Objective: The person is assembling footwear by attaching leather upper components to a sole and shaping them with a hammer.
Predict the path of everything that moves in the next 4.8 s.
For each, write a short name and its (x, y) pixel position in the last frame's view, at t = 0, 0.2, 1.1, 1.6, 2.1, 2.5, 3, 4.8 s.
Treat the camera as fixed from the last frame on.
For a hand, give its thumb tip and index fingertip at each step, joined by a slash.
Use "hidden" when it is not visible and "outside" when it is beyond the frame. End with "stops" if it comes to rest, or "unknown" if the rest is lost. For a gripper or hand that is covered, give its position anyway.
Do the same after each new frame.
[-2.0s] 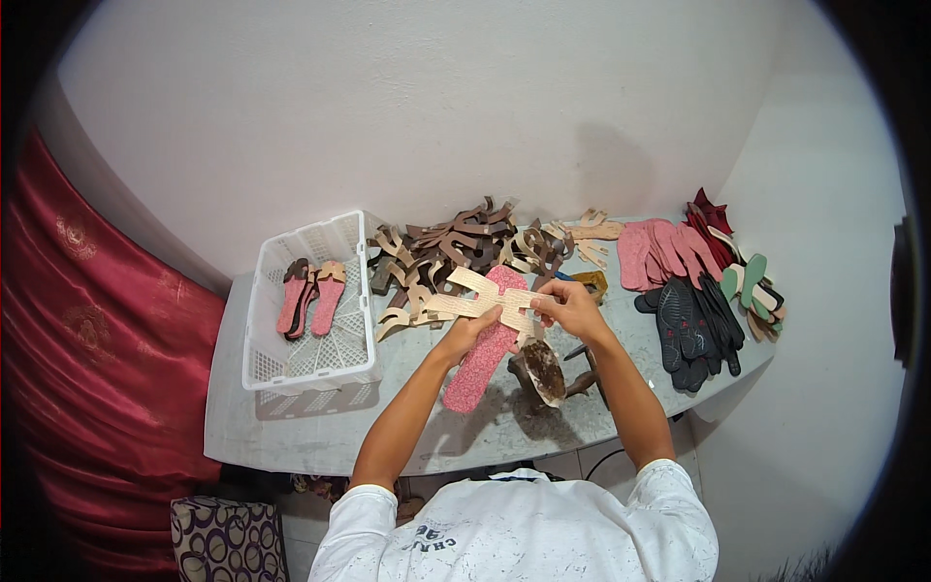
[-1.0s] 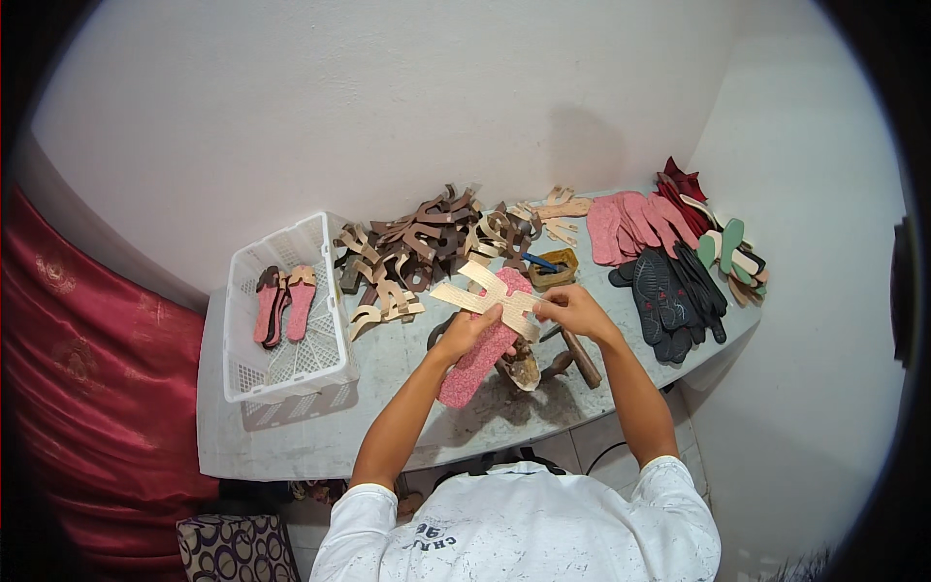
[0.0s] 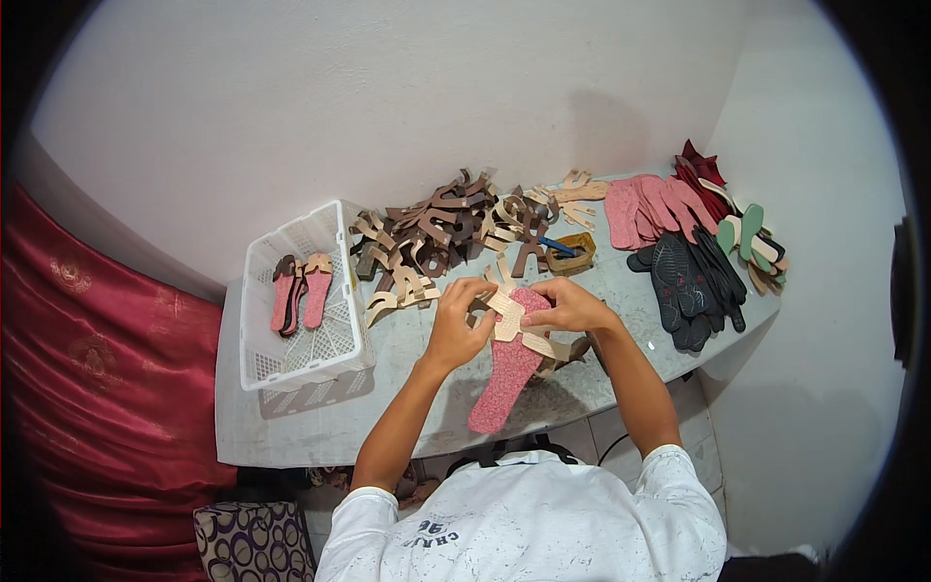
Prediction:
pink patterned insole: (511, 364) (515, 369) (521, 376) (506, 349) (509, 350) (504, 355) (492, 376) (502, 372)
cream H-shaped leather upper: (512, 320) (514, 328) (513, 340) (500, 311) (506, 316) (505, 324) (522, 352) (530, 345)
left hand: (491, 312)/(492, 290) (494, 325)/(501, 303) (502, 339)/(512, 327) (479, 315)/(488, 303) (483, 318)/(492, 306) (486, 320)/(493, 307) (503, 333)/(510, 322) (518, 326)/(515, 317)
right hand: (526, 325)/(520, 308) (528, 332)/(521, 313) (521, 338)/(523, 322) (520, 304)/(529, 286) (527, 310)/(526, 300) (529, 316)/(523, 307) (525, 344)/(516, 335) (534, 334)/(528, 331)

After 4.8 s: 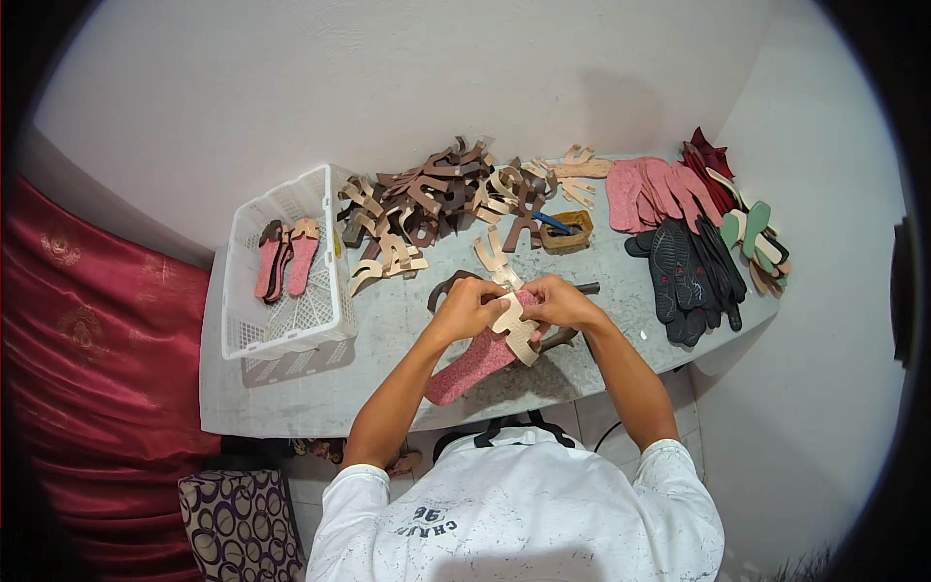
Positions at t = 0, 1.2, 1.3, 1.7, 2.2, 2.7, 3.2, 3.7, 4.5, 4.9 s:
pink patterned insole: (484, 352) (485, 330) (484, 332) (488, 337) (495, 348) (509, 371) (509, 379) (508, 383) (447, 330) (422, 313)
cream H-shaped leather upper: (516, 326) (518, 304) (518, 304) (522, 310) (523, 319) (521, 338) (520, 348) (519, 351) (429, 285) (398, 276)
left hand: (504, 304)/(502, 295) (493, 310)/(497, 291) (492, 311)/(497, 296) (493, 317)/(503, 303) (494, 335)/(505, 317) (513, 327)/(518, 317) (496, 332)/(512, 327) (497, 341)/(507, 346) (407, 295)/(421, 295) (377, 291)/(391, 283)
right hand: (521, 315)/(515, 311) (526, 292)/(520, 287) (525, 294)/(519, 289) (530, 302)/(523, 294) (533, 313)/(524, 306) (524, 324)/(516, 325) (523, 333)/(515, 334) (521, 338)/(512, 335) (478, 231)/(477, 235) (432, 293)/(429, 273)

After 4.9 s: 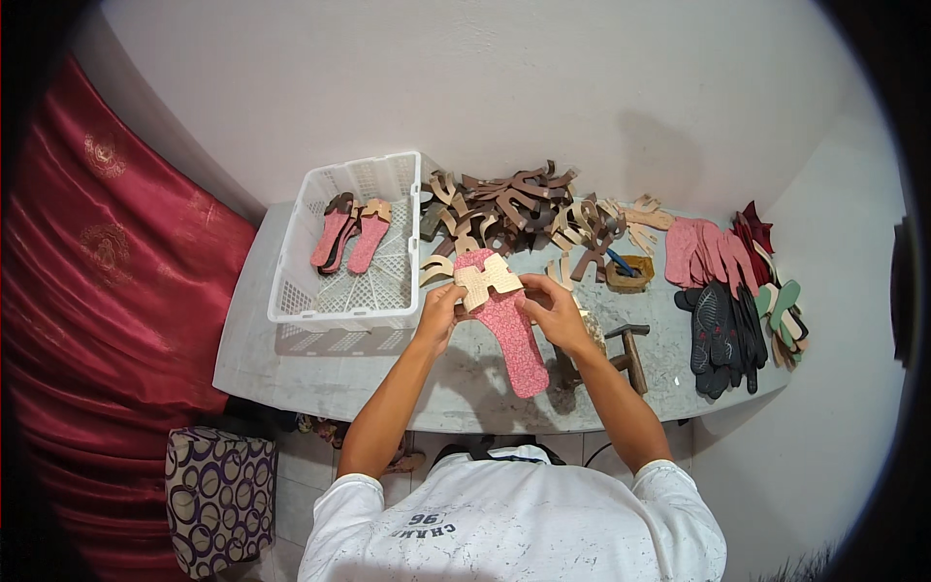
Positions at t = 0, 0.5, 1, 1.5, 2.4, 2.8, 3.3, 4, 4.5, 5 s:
pink patterned insole: (503, 320) (492, 315) (481, 316) (480, 309) (496, 318) (506, 329) (516, 320) (534, 325) (549, 349) (554, 351)
cream H-shaped leather upper: (487, 279) (477, 278) (470, 277) (475, 271) (478, 291) (482, 311) (493, 308) (507, 304) (528, 316) (528, 319)
left hand: (463, 289)/(476, 284) (456, 286)/(470, 283) (448, 286)/(461, 281) (454, 275)/(467, 270) (455, 276)/(475, 269) (457, 305)/(477, 298) (467, 301)/(487, 298) (477, 293)/(507, 286) (504, 301)/(530, 298) (504, 302)/(533, 302)
right hand: (520, 304)/(519, 283) (504, 295)/(501, 280) (489, 292)/(482, 283) (485, 299)/(481, 291) (496, 309)/(492, 294) (503, 324)/(498, 309) (521, 323)/(517, 316) (532, 328)/(532, 312) (548, 327)/(547, 309) (545, 333)/(535, 314)

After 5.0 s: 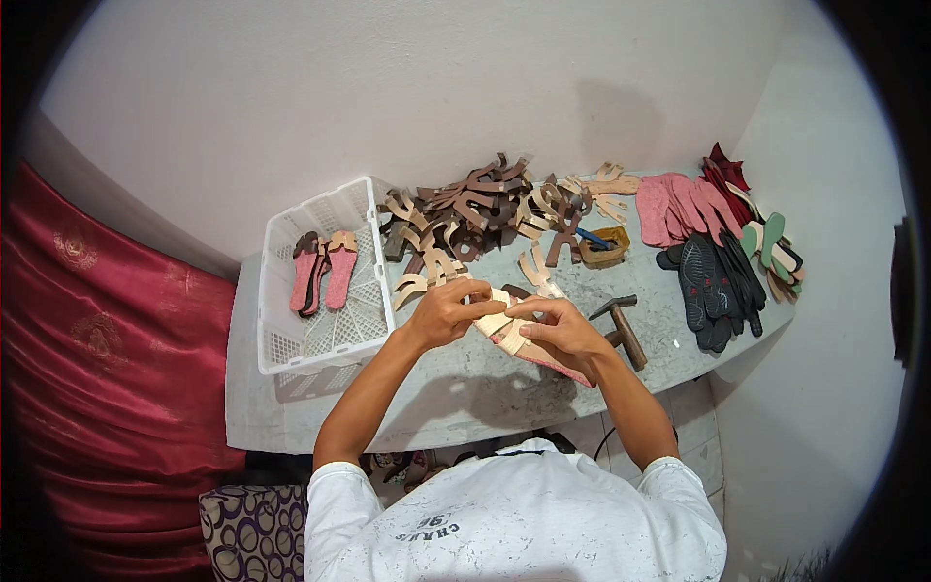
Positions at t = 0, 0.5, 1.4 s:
pink patterned insole: (535, 348) (533, 331) (532, 319)
cream H-shaped leather upper: (502, 322) (506, 315) (510, 302)
left hand: (475, 310)/(502, 304) (469, 294)/(480, 272) (506, 298)/(491, 282)
right hand: (521, 333)/(508, 316) (524, 326)/(511, 307) (527, 313)/(513, 298)

